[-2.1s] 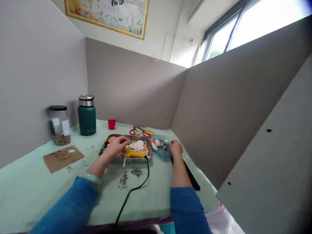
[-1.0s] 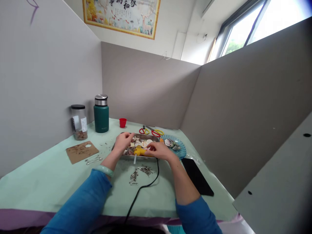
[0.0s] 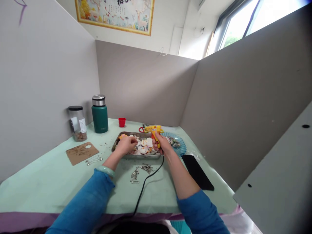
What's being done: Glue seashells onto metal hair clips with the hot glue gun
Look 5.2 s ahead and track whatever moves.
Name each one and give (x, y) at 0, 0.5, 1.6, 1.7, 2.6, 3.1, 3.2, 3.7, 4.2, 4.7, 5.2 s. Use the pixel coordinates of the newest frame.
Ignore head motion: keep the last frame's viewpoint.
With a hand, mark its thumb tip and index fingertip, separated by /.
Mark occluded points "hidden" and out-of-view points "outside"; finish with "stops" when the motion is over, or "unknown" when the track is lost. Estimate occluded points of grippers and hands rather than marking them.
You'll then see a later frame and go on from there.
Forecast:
left hand: (136, 144)/(137, 145) (140, 137)/(139, 138) (139, 148)/(139, 147) (138, 152)/(138, 149) (131, 152)/(133, 149) (132, 142)/(131, 144) (130, 140)/(132, 141) (135, 140)/(138, 137) (129, 141)/(129, 141) (124, 138)/(125, 137) (130, 145)/(132, 138)
right hand: (155, 132)/(152, 136) (151, 135)/(146, 139) (155, 132)/(153, 137) (155, 133)/(153, 137) (155, 133)/(155, 139) (155, 133)/(153, 136) stops

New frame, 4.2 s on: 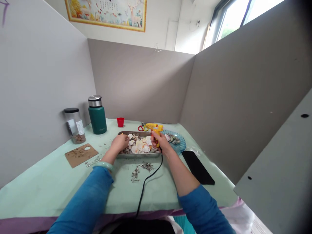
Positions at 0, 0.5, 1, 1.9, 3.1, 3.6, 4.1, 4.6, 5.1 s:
left hand: (129, 140)/(129, 140) (123, 138)/(124, 137) (129, 144)/(131, 138) (127, 138)/(129, 139) (140, 143)/(141, 142) (133, 142)/(136, 141) (128, 141)/(132, 138) (126, 141)/(130, 137) (148, 152)/(152, 150)

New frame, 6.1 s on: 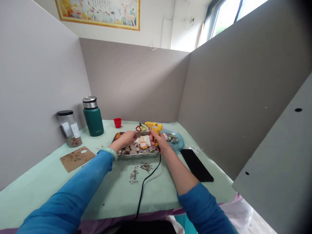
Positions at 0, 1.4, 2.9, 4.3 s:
yellow hot glue gun: (155, 127) (151, 130) (152, 129) (146, 135)
small seashell: hidden (137, 138) (141, 138) (128, 133)
left hand: (134, 139)/(137, 139) (139, 138)/(137, 136) (144, 141)/(142, 140) (131, 134)/(129, 133)
right hand: (152, 130)/(150, 135) (145, 137)/(145, 135) (144, 138)/(145, 134) (142, 142)/(145, 144)

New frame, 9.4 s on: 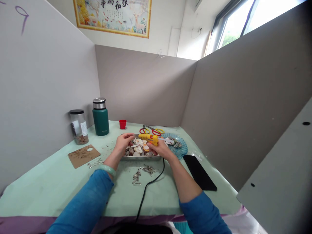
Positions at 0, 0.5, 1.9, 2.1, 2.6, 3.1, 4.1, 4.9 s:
yellow hot glue gun: (150, 138) (150, 138) (150, 138) (150, 139) (150, 138) (144, 145) (138, 151) (138, 151)
right hand: (147, 144)/(149, 148) (147, 144)/(149, 148) (147, 144)/(149, 148) (147, 144)/(149, 148) (147, 144)/(149, 149) (142, 150)/(143, 146) (148, 145)/(146, 144) (143, 137)/(145, 137)

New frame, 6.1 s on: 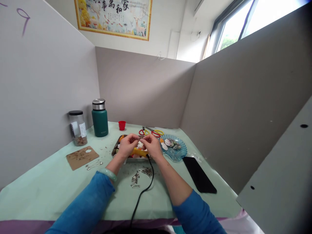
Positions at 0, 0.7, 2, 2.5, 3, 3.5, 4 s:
small seashell: (139, 138) (140, 138) (137, 138) (139, 138) (139, 138) (138, 137) (129, 134)
metal hair clip: (141, 138) (142, 137) (140, 137) (141, 137) (141, 137) (140, 137) (131, 134)
left hand: (139, 140)/(138, 139) (139, 140)/(139, 139) (138, 139)/(137, 138) (140, 141)/(138, 139) (140, 139)/(138, 138) (139, 139)/(138, 138) (131, 134)/(129, 133)
right hand: (141, 139)/(144, 140) (140, 139)/(144, 140) (142, 140)/(141, 140) (142, 139)/(142, 140) (143, 139)/(143, 139) (143, 139)/(142, 140) (136, 157)/(138, 151)

